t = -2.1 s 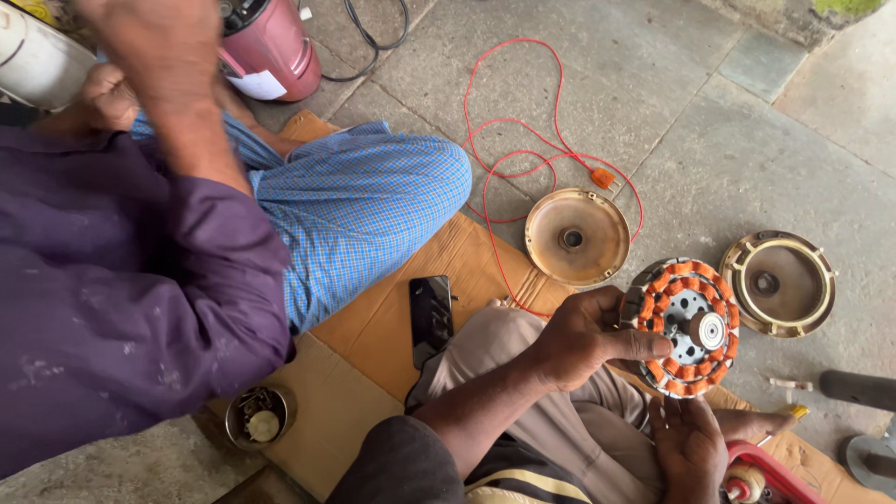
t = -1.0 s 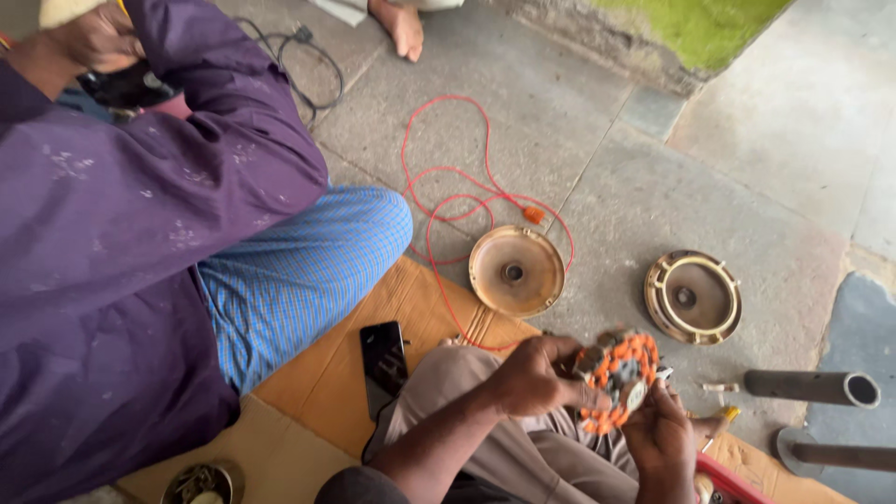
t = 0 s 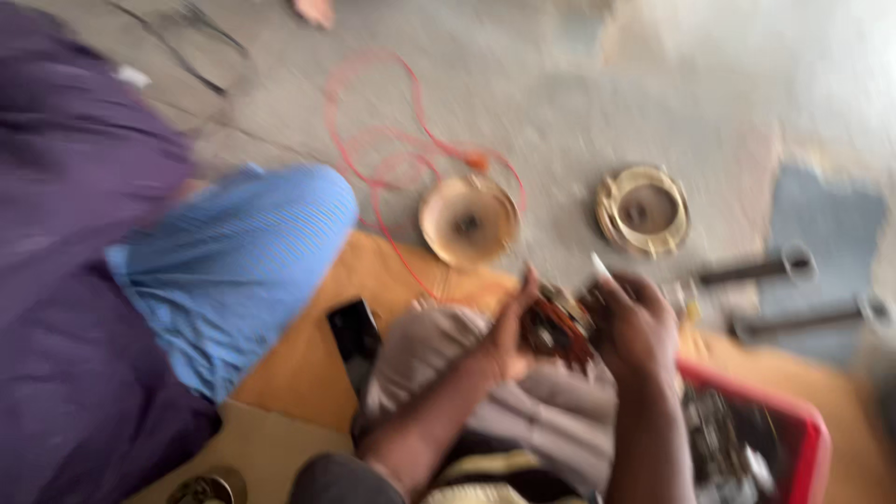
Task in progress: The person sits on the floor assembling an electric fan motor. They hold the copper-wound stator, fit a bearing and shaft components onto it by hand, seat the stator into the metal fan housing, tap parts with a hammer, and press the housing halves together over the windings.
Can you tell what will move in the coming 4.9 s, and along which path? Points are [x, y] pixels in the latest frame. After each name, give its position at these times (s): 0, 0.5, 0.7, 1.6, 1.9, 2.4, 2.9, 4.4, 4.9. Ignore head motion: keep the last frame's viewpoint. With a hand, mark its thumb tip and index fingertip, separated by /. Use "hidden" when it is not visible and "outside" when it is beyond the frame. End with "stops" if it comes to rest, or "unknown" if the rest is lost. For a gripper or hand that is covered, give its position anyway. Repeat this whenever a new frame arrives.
copper-wound stator with shaft: [560, 326] [552, 322] [548, 319] [552, 314] [568, 325] [528, 341] [489, 344] [567, 386] [548, 340]
small white pointed scrap: [599, 266] [619, 333] [597, 332] [600, 327] [681, 345] [755, 349] [869, 443] [680, 336] [679, 319]
left hand: [528, 269]/[565, 290] [487, 269]/[579, 275] [480, 269]/[578, 271] [476, 266]/[572, 272] [491, 260]/[596, 273] [698, 343]/[724, 323] [558, 189]/[572, 176] [505, 296]/[543, 308] [511, 279]/[566, 298]
right hand: [607, 276]/[601, 276] [626, 352]/[630, 328] [605, 351]/[611, 329] [609, 343]/[615, 320] [700, 361]/[703, 335] [746, 374]/[746, 355] [846, 454]/[859, 448] [679, 342]/[676, 337] [654, 333]/[653, 299]

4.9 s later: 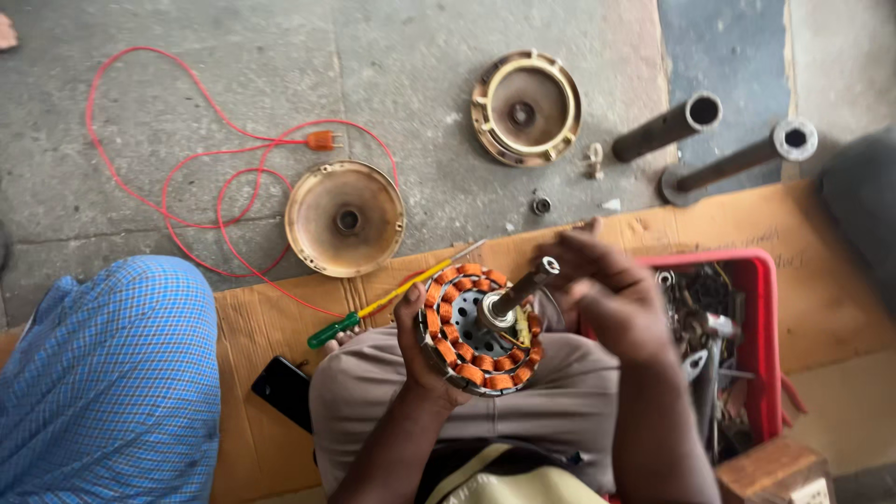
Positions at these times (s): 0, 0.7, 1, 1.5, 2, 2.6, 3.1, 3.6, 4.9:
copper-wound stator with shaft: [479, 328] [463, 293] [489, 227] [471, 189] stops
left hand: [411, 286]/[479, 273] [390, 244]/[475, 242] [412, 273]/[432, 275] [424, 264]/[438, 267] [428, 267]/[440, 269] [429, 262]/[438, 265] [415, 236]/[434, 239] [413, 232]/[432, 232] [412, 255]/[429, 259]
right hand: [578, 283]/[566, 237] [496, 295]/[497, 265] [505, 234]/[512, 213] [475, 182]/[483, 169] [459, 179]/[467, 166] [497, 197]/[507, 181] [506, 249]/[512, 246] [500, 252]/[511, 249] [473, 288]/[477, 283]

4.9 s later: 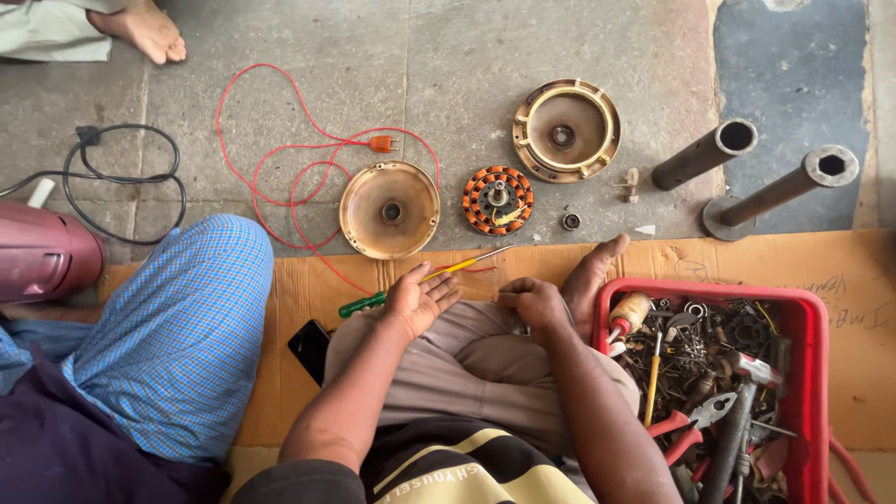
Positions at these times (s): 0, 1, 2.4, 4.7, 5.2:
left hand: [432, 247]/[449, 255] [430, 293]/[433, 289] unknown
right hand: [484, 287]/[491, 283] [457, 305]/[482, 310] [491, 322]/[491, 307] [486, 314]/[491, 308] [485, 312]/[498, 306]

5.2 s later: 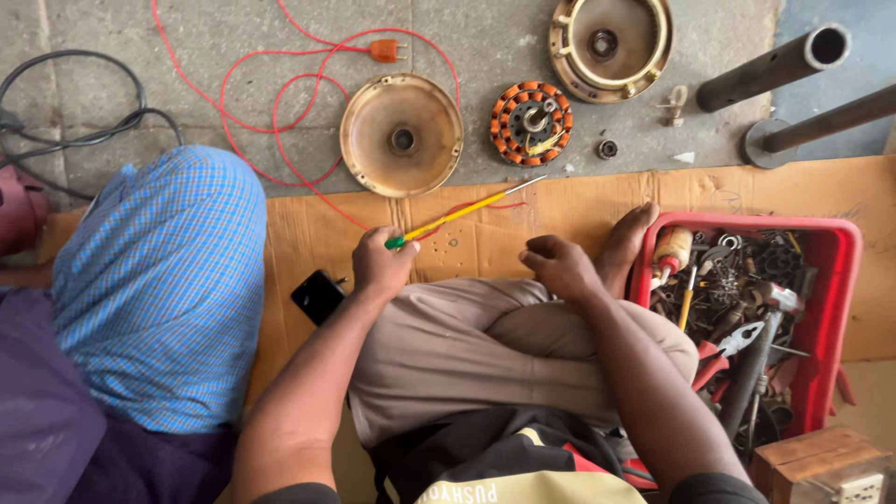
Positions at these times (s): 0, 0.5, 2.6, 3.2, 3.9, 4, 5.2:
yellow screwdriver with green handle: [451, 217] [438, 237] stops
left hand: [419, 236]/[401, 230] [427, 266]/[404, 253] unknown
right hand: [519, 250]/[527, 242] [513, 249]/[520, 244] [515, 240]/[517, 231] [510, 236]/[515, 231] [508, 233]/[512, 229] [506, 234]/[511, 227] [540, 166]/[566, 147]

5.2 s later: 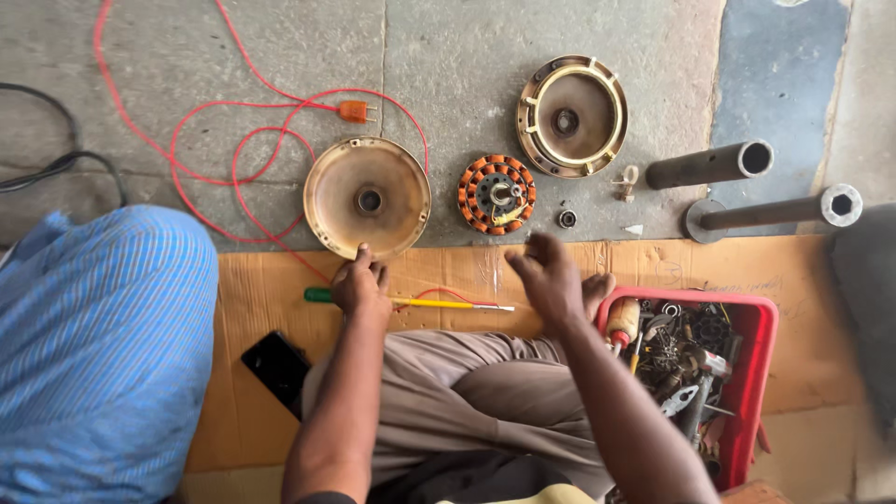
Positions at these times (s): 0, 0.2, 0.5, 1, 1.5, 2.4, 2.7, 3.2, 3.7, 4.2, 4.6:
copper-wound stator with shaft: [496, 195] [496, 195] [496, 196] [555, 231] [542, 260] [558, 259] [544, 263] [500, 261] [481, 206] [485, 213] [489, 220]
shallow bronze fan housing cover: [367, 197] [368, 200] [372, 201] [437, 247] [496, 273] [520, 287] [515, 282] [484, 267] [470, 205] [469, 202] [475, 207]
left hand: [362, 229]/[359, 232] [368, 230]/[354, 231] [381, 239]/[357, 230] [427, 282]/[414, 251] [478, 322]/[470, 273] [533, 358]/[483, 267] [523, 350]/[499, 279] [474, 313]/[462, 265] [463, 241]/[448, 196] [456, 228]/[458, 224] [434, 226]/[451, 247]
right hand: [501, 244]/[526, 223] [483, 187]/[514, 154] [491, 175]/[502, 162] [598, 219]/[608, 200] [593, 247]/[600, 219] [642, 226]/[638, 207] [614, 239]/[614, 219] [520, 246]/[522, 230] [476, 187]/[481, 178] [485, 192]/[492, 192] [479, 204]/[498, 209]

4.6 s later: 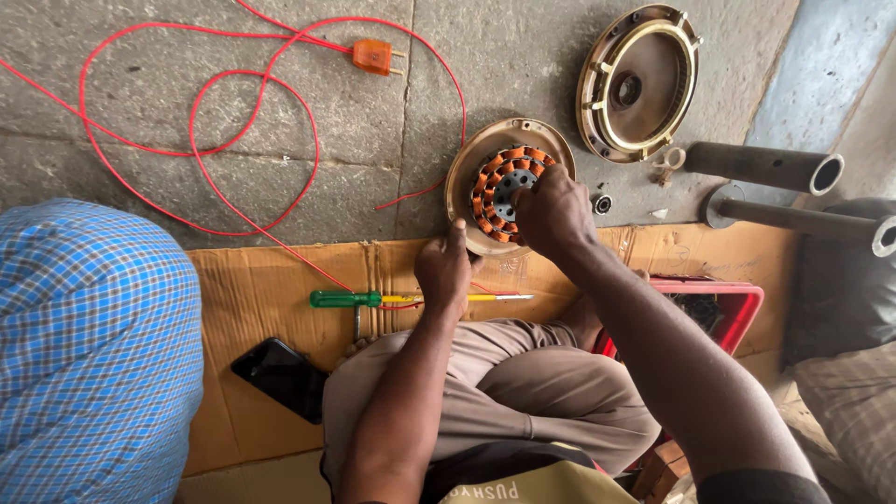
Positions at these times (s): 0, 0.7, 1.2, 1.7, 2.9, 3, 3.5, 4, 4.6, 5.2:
shallow bronze fan housing cover: [508, 186] [510, 185] [512, 191] [512, 191] [507, 191] [510, 190] [508, 190] [488, 188] stops
left hand: [461, 208]/[474, 228] [462, 221]/[463, 225] [455, 222]/[451, 214] [452, 222]/[452, 207] [472, 207]/[464, 190] [476, 210]/[467, 194] [468, 216]/[465, 196] [467, 215]/[462, 192] [469, 212]/[457, 178] [458, 224]/[451, 195]
right hand: [517, 188]/[536, 193] [527, 192]/[540, 198] [526, 201]/[545, 206] [523, 211]/[542, 215] [517, 197]/[536, 190] [528, 200]/[543, 197] [525, 191]/[549, 218] [501, 208]/[502, 208] [495, 207]/[494, 207] [505, 183]/[515, 218]

